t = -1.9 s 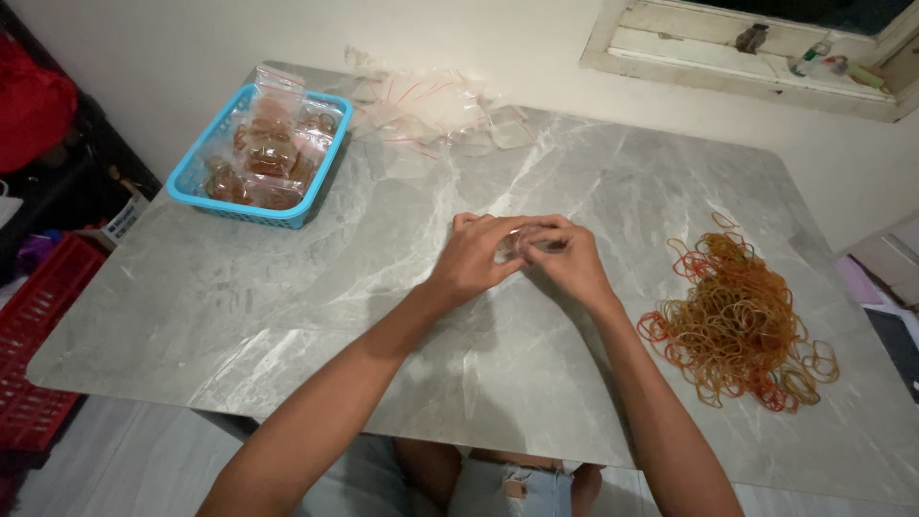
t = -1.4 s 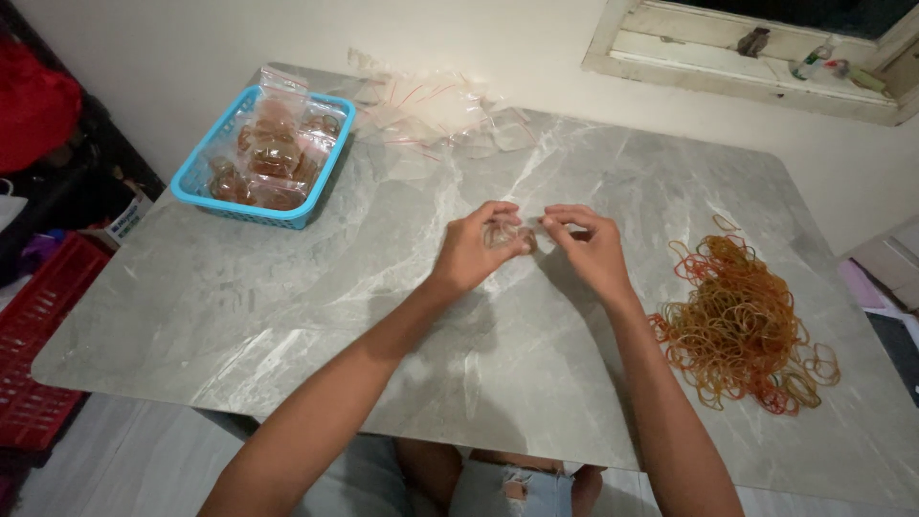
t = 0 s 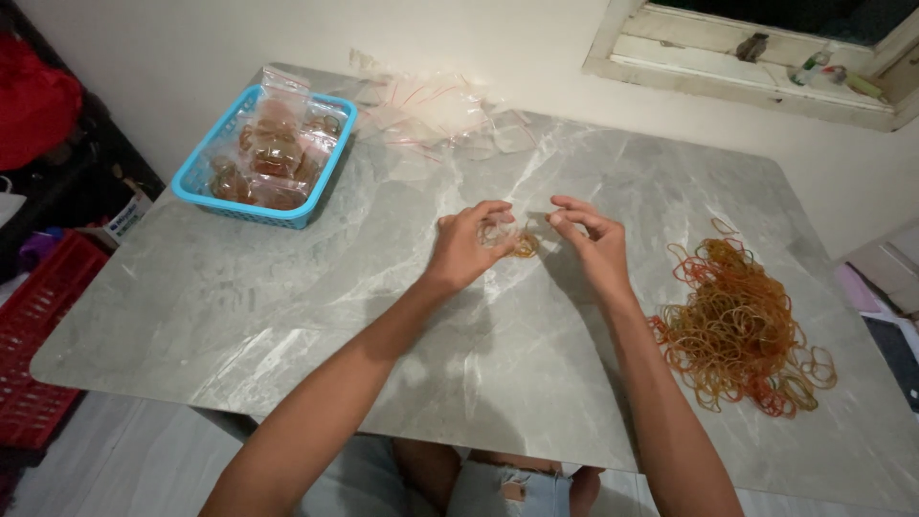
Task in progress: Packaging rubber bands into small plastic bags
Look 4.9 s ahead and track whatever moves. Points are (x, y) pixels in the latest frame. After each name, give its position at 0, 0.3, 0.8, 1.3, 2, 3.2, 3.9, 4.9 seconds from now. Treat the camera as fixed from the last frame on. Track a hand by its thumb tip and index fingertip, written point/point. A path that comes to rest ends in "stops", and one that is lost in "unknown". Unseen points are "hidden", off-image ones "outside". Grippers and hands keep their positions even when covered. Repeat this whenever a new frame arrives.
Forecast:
small clear zip bag: (497, 233) (509, 239) (512, 242) (510, 243) (505, 243) (512, 245) (509, 233) (487, 213)
thin yellow rubber band: (538, 218) (534, 225) (519, 241) hidden hidden hidden hidden hidden
left hand: (521, 245)/(512, 210) (529, 257)/(525, 217) (522, 264)/(531, 221) (522, 263)/(531, 222) (523, 255)/(527, 223) (530, 267)/(533, 218) (527, 253)/(525, 216) (504, 225)/(496, 191)
right hand: (552, 218)/(550, 216) (540, 219)/(539, 220) (519, 246)/(515, 242) (522, 235)/(510, 250) (518, 241)/(510, 244) (531, 246)/(522, 230) (561, 219)/(550, 207) (513, 259)/(508, 246)

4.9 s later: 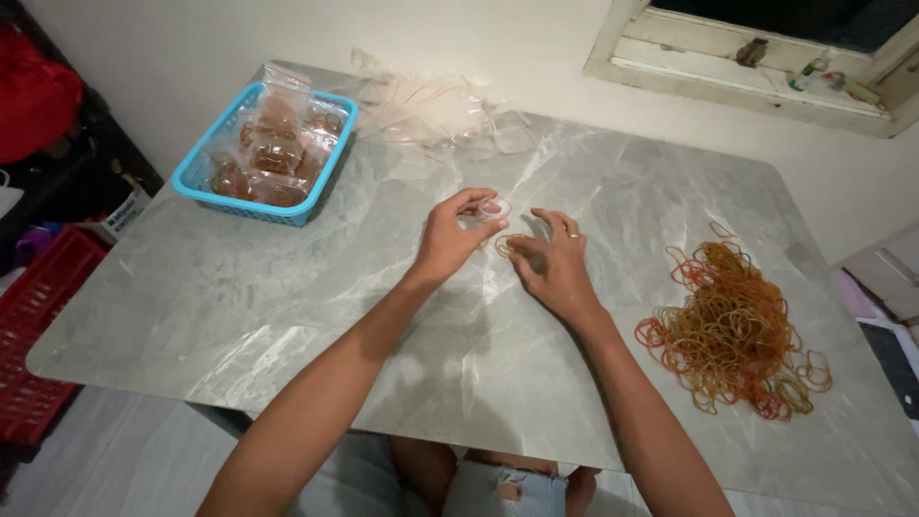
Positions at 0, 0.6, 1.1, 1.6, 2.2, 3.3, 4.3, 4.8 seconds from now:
small clear zip bag: (488, 213) (487, 215) (505, 234) (504, 237) (506, 238) stops
thin yellow rubber band: hidden (533, 227) (528, 219) (519, 231) (519, 231) (521, 231) (513, 244) hidden
left hand: (505, 225)/(497, 191) (505, 230)/(499, 197) (511, 252)/(516, 215) (515, 252)/(521, 217) (517, 252)/(521, 216) (516, 258)/(525, 218) stops
right hand: (513, 259)/(508, 246) (546, 225)/(545, 223) (541, 220)/(538, 217) (522, 240)/(516, 243) (527, 229)/(526, 228) (526, 236)/(527, 230) (518, 249)/(513, 247) (518, 248)/(514, 251)

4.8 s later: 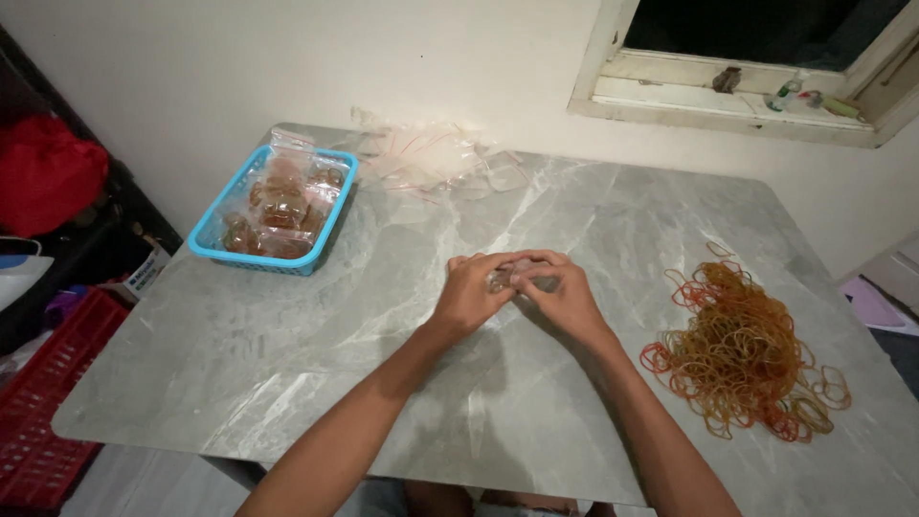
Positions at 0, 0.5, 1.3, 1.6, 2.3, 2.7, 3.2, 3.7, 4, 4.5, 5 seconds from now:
small clear zip bag: (505, 277) (503, 270) (480, 249) (481, 247) (480, 250) (496, 264) (501, 269) (499, 267) (502, 277) (503, 278) (510, 289)
thin yellow rubber band: hidden hidden hidden (526, 279) (541, 257) (531, 254) (521, 256) (520, 257) (519, 269) (516, 277) hidden
left hand: (512, 292)/(521, 258) (513, 282)/(514, 252) (498, 259)/(490, 234) (498, 258)/(490, 233) (497, 262)/(491, 234) (501, 280)/(504, 247) (508, 285)/(513, 254) (509, 278)/(511, 246) (513, 292)/(515, 260) (511, 291)/(516, 263) (522, 308)/(528, 274)
right hand: (514, 281)/(511, 284) (530, 258)/(528, 256) (532, 293)/(523, 271) (529, 286)/(527, 282) (550, 261)/(550, 254) (541, 253)/(545, 247) (525, 259)/(528, 253) (527, 248)/(530, 245) (528, 262)/(530, 258) (520, 286)/(518, 277) (522, 292)/(519, 288)

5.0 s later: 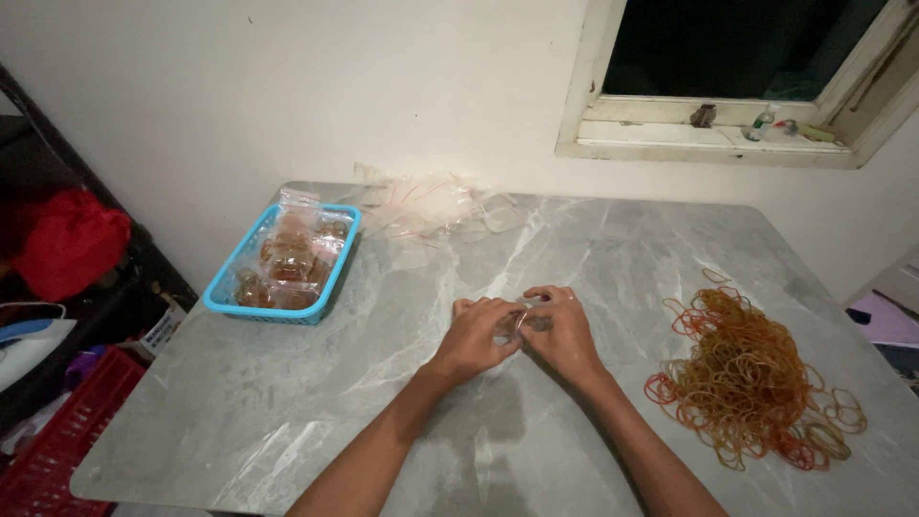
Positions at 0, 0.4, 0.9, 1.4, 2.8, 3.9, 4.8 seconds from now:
small clear zip bag: (510, 325) (509, 327) (496, 312) (476, 295) (488, 307) (510, 315) (478, 295)
left hand: (522, 342)/(526, 309) (517, 348)/(525, 315) (509, 326)/(510, 299) (497, 304)/(491, 284) (507, 317)/(503, 293) (511, 328)/(519, 307) (496, 302)/(489, 280)
right hand: (522, 326)/(519, 322) (520, 334)/(516, 338) (516, 311)/(515, 317) (548, 311)/(542, 297) (547, 313)/(552, 305) (506, 319)/(509, 337) (528, 325)/(536, 311)

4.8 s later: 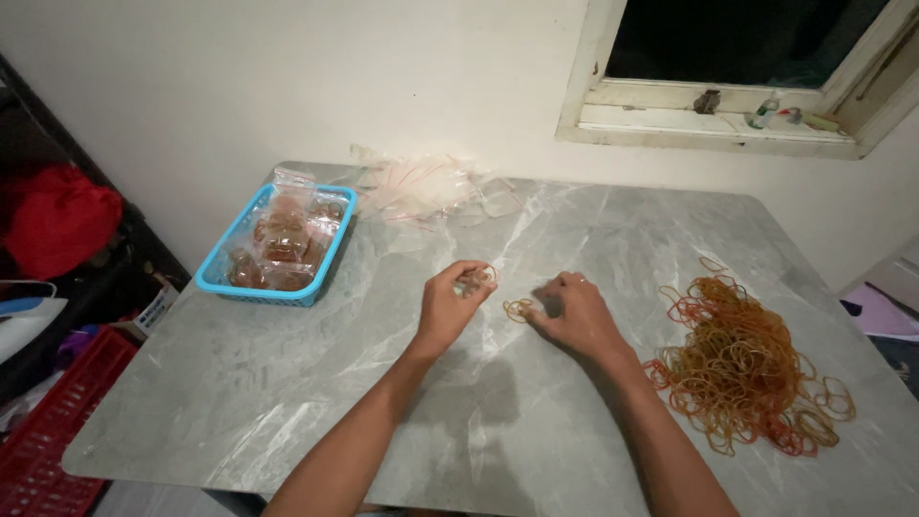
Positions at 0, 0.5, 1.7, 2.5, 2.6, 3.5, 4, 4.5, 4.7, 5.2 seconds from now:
small clear zip bag: (475, 281) (477, 284) (495, 297) (497, 295) (492, 298) (500, 300) (496, 300) (494, 294) (499, 296) (499, 307)
small bunch of yellow rubber bands: (518, 309) (523, 305) (527, 283) (509, 293) (501, 296) (507, 297) (499, 298) hidden hidden hidden
left hand: (494, 288)/(487, 266) (498, 291)/(492, 269) (508, 310)/(507, 284) (513, 305)/(510, 283) (510, 304)/(511, 283) (515, 308)/(517, 285) (513, 306)/(512, 287) (504, 303)/(508, 278) (503, 300)/(515, 281) (488, 297)/(509, 264)
right hand: (525, 312)/(533, 298) (533, 304)/(532, 302) (538, 276)/(538, 276) (516, 294)/(507, 300) (513, 305)/(500, 302) (521, 285)/(518, 312) (509, 301)/(501, 305) (532, 278)/(518, 283) (528, 296)/(513, 269) (516, 285)/(513, 285)

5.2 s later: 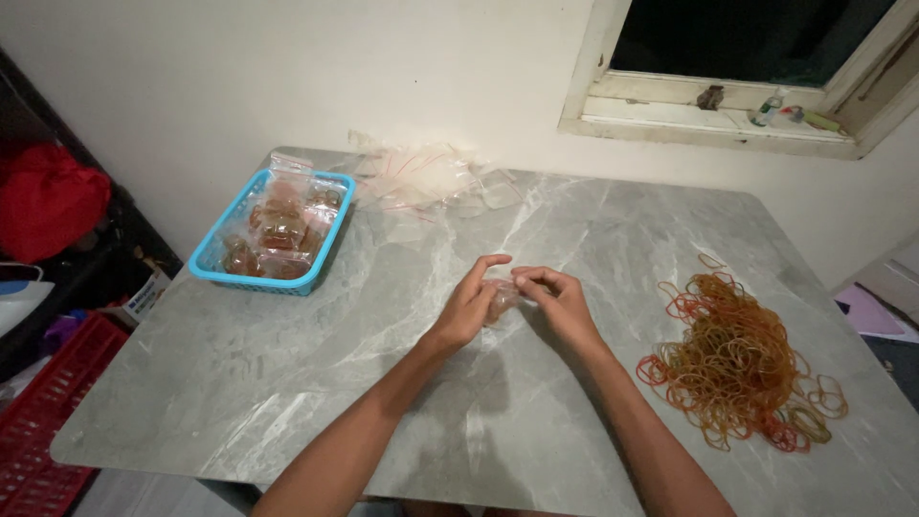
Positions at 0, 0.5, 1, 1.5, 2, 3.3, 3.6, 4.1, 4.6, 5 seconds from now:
small clear zip bag: (500, 300) (506, 287) (505, 287) (502, 286) (502, 291) (492, 287) (508, 279) (476, 242) (229, 200) (243, 239)
left hand: (489, 290)/(511, 257) (516, 293)/(514, 284) (496, 266)/(494, 264) (495, 270)/(494, 263) (502, 276)/(503, 271) (498, 266)/(494, 266) (510, 283)/(504, 267) (474, 240)/(466, 232) (213, 200)/(213, 204) (227, 240)/(215, 239)

